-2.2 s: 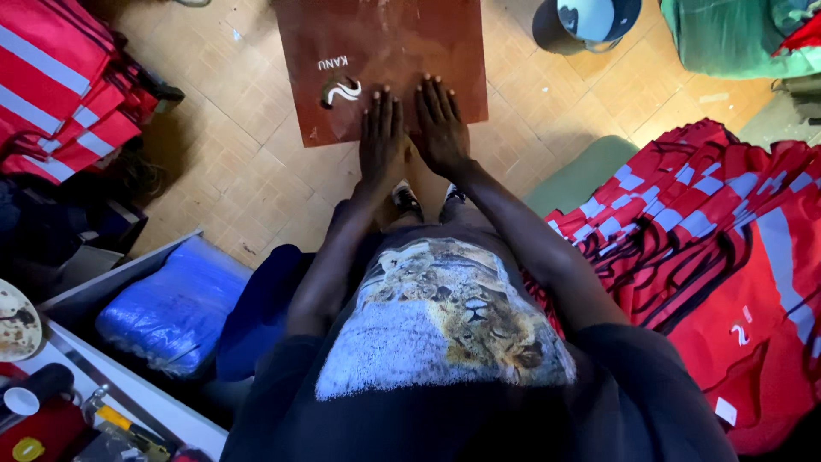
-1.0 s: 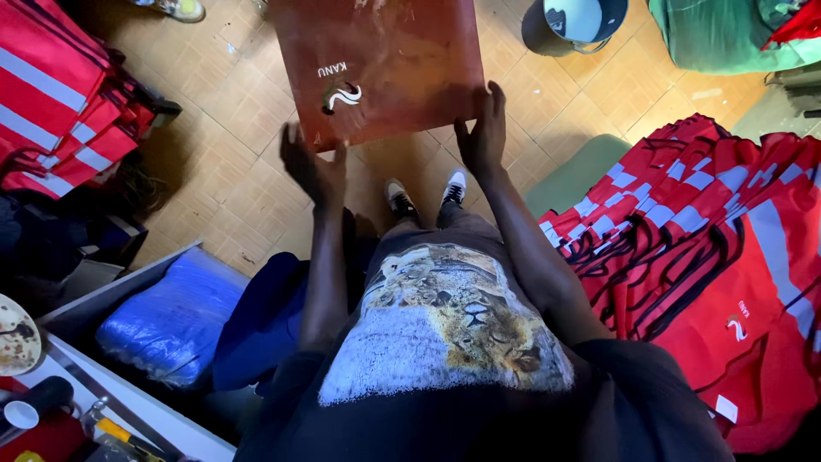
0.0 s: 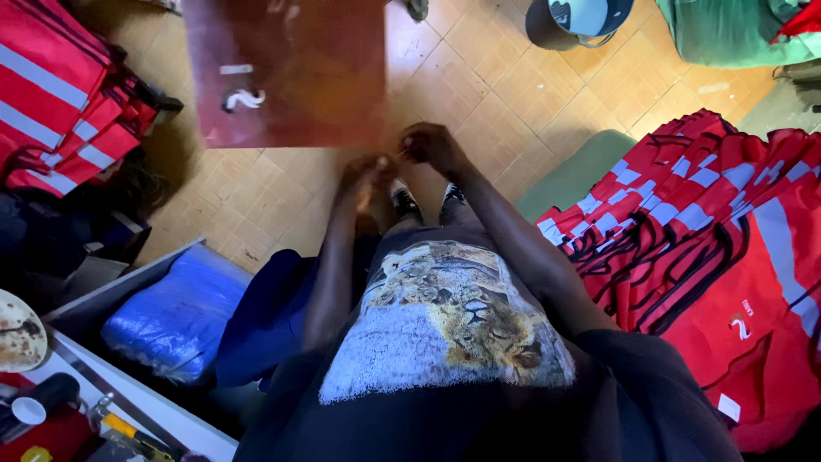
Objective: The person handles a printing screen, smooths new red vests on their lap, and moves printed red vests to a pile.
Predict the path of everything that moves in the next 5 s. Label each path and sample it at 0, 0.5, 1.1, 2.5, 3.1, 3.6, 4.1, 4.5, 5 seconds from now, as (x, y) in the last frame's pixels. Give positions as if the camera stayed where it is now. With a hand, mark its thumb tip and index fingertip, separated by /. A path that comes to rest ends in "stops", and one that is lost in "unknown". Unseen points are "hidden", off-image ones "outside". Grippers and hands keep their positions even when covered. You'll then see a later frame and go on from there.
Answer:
red safety vest: hidden hidden (600, 23) (434, 43) (438, 51) (430, 51) (429, 61) (430, 51) (431, 59)
left hand: (387, 151)/(388, 155) (425, 166)/(435, 164) (456, 160)/(460, 158) (371, 121)/(368, 114) (372, 139)/(359, 117) (383, 151)/(359, 122) (371, 143)/(342, 122) (372, 146)/(364, 123) (354, 125)/(346, 115)
right hand: (410, 134)/(401, 134) (430, 136)/(427, 136) (477, 140)/(472, 141) (502, 84)/(524, 50) (547, 56)/(540, 57) (536, 61)/(522, 66) (521, 64)/(543, 41) (462, 95)/(479, 61) (535, 61)/(547, 51)

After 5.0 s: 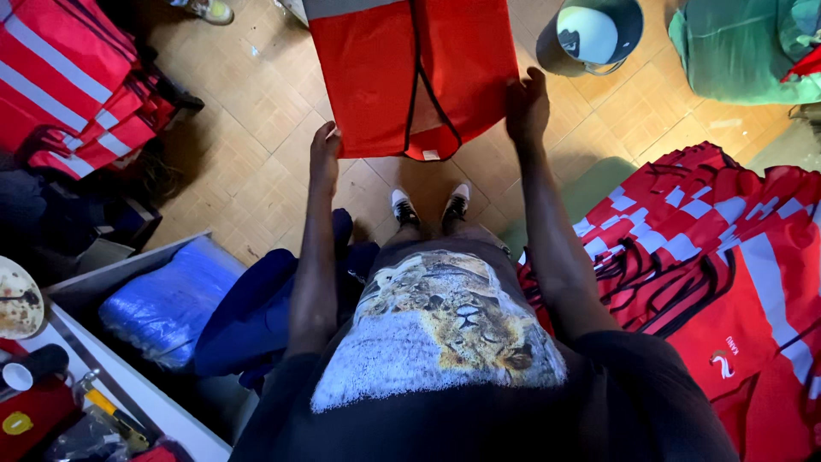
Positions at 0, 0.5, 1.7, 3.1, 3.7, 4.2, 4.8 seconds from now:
red safety vest: (413, 72) (416, 73) (406, 55) (399, 58) (412, 68) (421, 80) (426, 80)
left hand: (338, 130)/(335, 121) (333, 142)/(336, 134) (317, 98)/(330, 103) (385, 120)/(364, 88) (382, 147)/(366, 118) (369, 163)/(359, 135) (378, 132)/(347, 108)
right hand: (513, 78)/(527, 70) (530, 99)/(525, 91) outside (383, 94)/(387, 61) (342, 105)/(333, 66) (370, 126)/(366, 77) (458, 111)/(480, 67)

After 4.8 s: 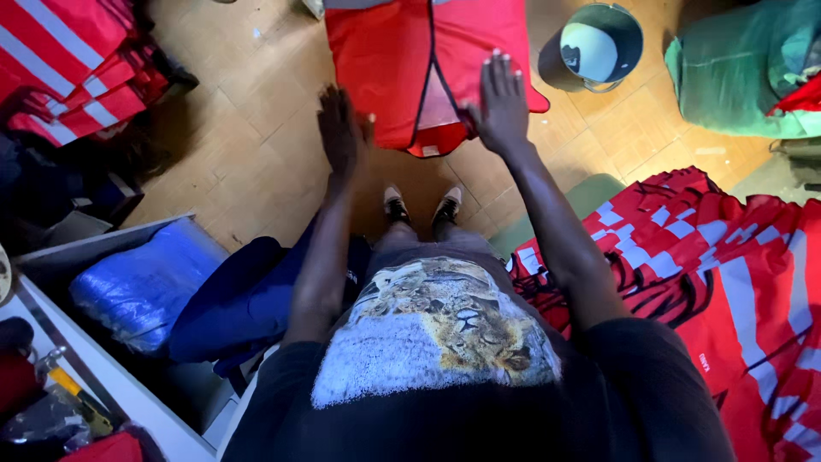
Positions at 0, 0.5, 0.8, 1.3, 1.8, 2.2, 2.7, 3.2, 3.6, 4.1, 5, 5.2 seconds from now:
red safety vest: (428, 67) (415, 71) (414, 71) (409, 62) (417, 61) (419, 66) (420, 68) (410, 70) (411, 70) (408, 67) stops
left hand: (374, 117)/(345, 88) (361, 60)/(325, 32) (391, 115)/(357, 79) (404, 127)/(377, 89) (411, 150)/(401, 116) (416, 154)/(408, 118) (400, 146)/(386, 119) (431, 116)/(403, 73) (401, 116)/(365, 76) (420, 134)/(395, 97) (390, 160)/(388, 146) (396, 164)/(397, 159)
right hand: (458, 102)/(484, 59) (443, 110)/(466, 69) (442, 109)/(465, 70) (442, 102)/(469, 66) (466, 57)/(493, 19) (420, 99)/(430, 55) (451, 91)/(490, 56) (441, 109)/(473, 74) (444, 105)/(474, 71) (454, 105)/(481, 73) (454, 115)/(476, 81) (471, 107)/(502, 76)

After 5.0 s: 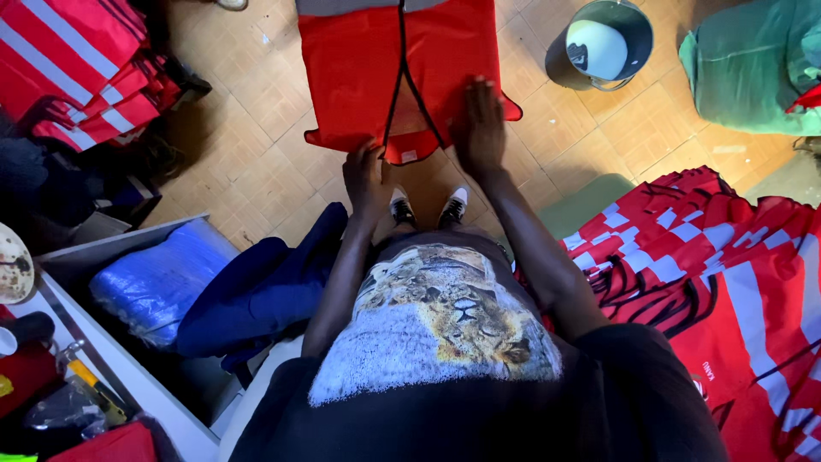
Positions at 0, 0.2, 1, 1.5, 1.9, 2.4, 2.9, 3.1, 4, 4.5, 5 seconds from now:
red safety vest: (402, 72) (400, 72) (398, 77) (400, 75) (400, 73) (397, 71) (381, 72) (328, 65) (328, 65) hidden hidden
red safety vest: hidden hidden hidden hidden hidden hidden hidden hidden (572, 46) (411, 50) (404, 53)
left hand: (387, 163)/(385, 149) (393, 167)/(394, 162) (416, 171)/(419, 166) (413, 176)/(416, 167) (400, 172)/(398, 155) (365, 162)/(350, 140) (390, 173)/(386, 154) (394, 174)/(393, 164) (455, 174)/(456, 166) (421, 135)/(414, 118) (394, 136)/(394, 117)
right hand: (450, 117)/(471, 83) (467, 109)/(497, 78) (457, 140)/(465, 116) (455, 138)/(467, 112) (463, 136)/(476, 107) (463, 135)/(476, 104) (449, 144)/(464, 114) (445, 147)/(458, 120) (480, 167)/(478, 167) (427, 119)/(429, 112) (407, 82)/(428, 33)

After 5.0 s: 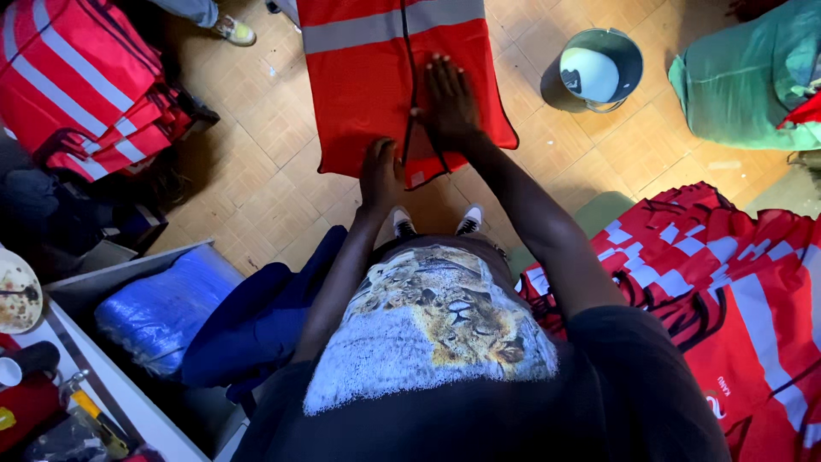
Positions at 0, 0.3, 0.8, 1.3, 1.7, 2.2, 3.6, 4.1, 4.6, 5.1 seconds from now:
red safety vest: (405, 82) (403, 83) (416, 87) (423, 87) (416, 88) (415, 92) (419, 101) (395, 102) (380, 105) (377, 115)
left hand: (397, 160)/(397, 142) (396, 160)/(397, 144) (408, 162)/(410, 146) (415, 161)/(418, 147) (383, 148)/(348, 127) (405, 152)/(367, 123) (392, 148)/(361, 125) (448, 124)/(436, 88) (393, 171)/(389, 151) (305, 161)/(301, 156)
right hand: (409, 108)/(428, 63) (416, 98)/(443, 58) (432, 92)/(460, 48) (454, 105)/(486, 67) (453, 117)/(486, 79) (457, 115)/(486, 76) (466, 110)/(501, 76) (439, 137)/(468, 102) (396, 177)/(403, 136) (387, 165)/(406, 123)

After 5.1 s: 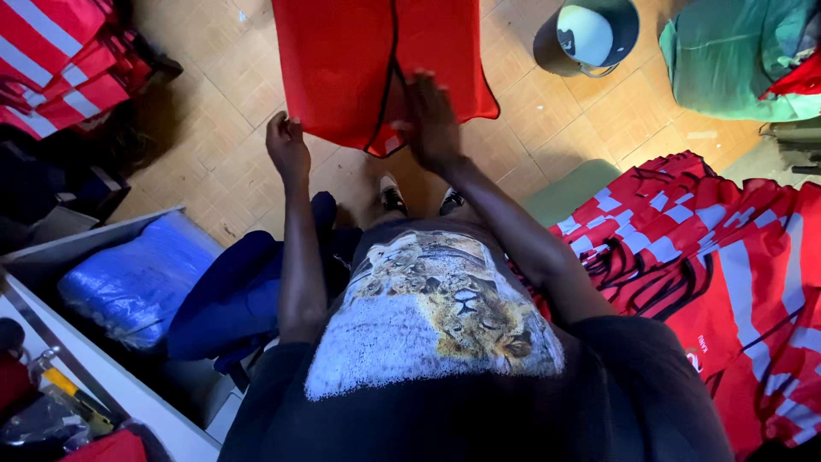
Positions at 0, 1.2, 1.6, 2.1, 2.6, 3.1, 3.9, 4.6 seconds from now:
red safety vest: (382, 64) (268, 60) (87, 11) (87, 11) hidden hidden hidden hidden
red safety vest: hidden hidden hidden (571, 53) (427, 59) (408, 69) (414, 68) (418, 69)
left hand: (294, 118)/(289, 111) (237, 127)/(208, 122) (375, 131)/(377, 124) (467, 147)/(473, 137) (410, 140)/(408, 120) (351, 142)/(352, 117) (349, 142)/(353, 122) (373, 130)/(363, 108)
right hand: (389, 124)/(411, 76) (330, 79)/(349, 33) (400, 126)/(422, 103) (473, 158)/(471, 156) (452, 127)/(455, 128) (349, 119)/(353, 72) (408, 70)/(437, 23) (436, 80)/(469, 35)

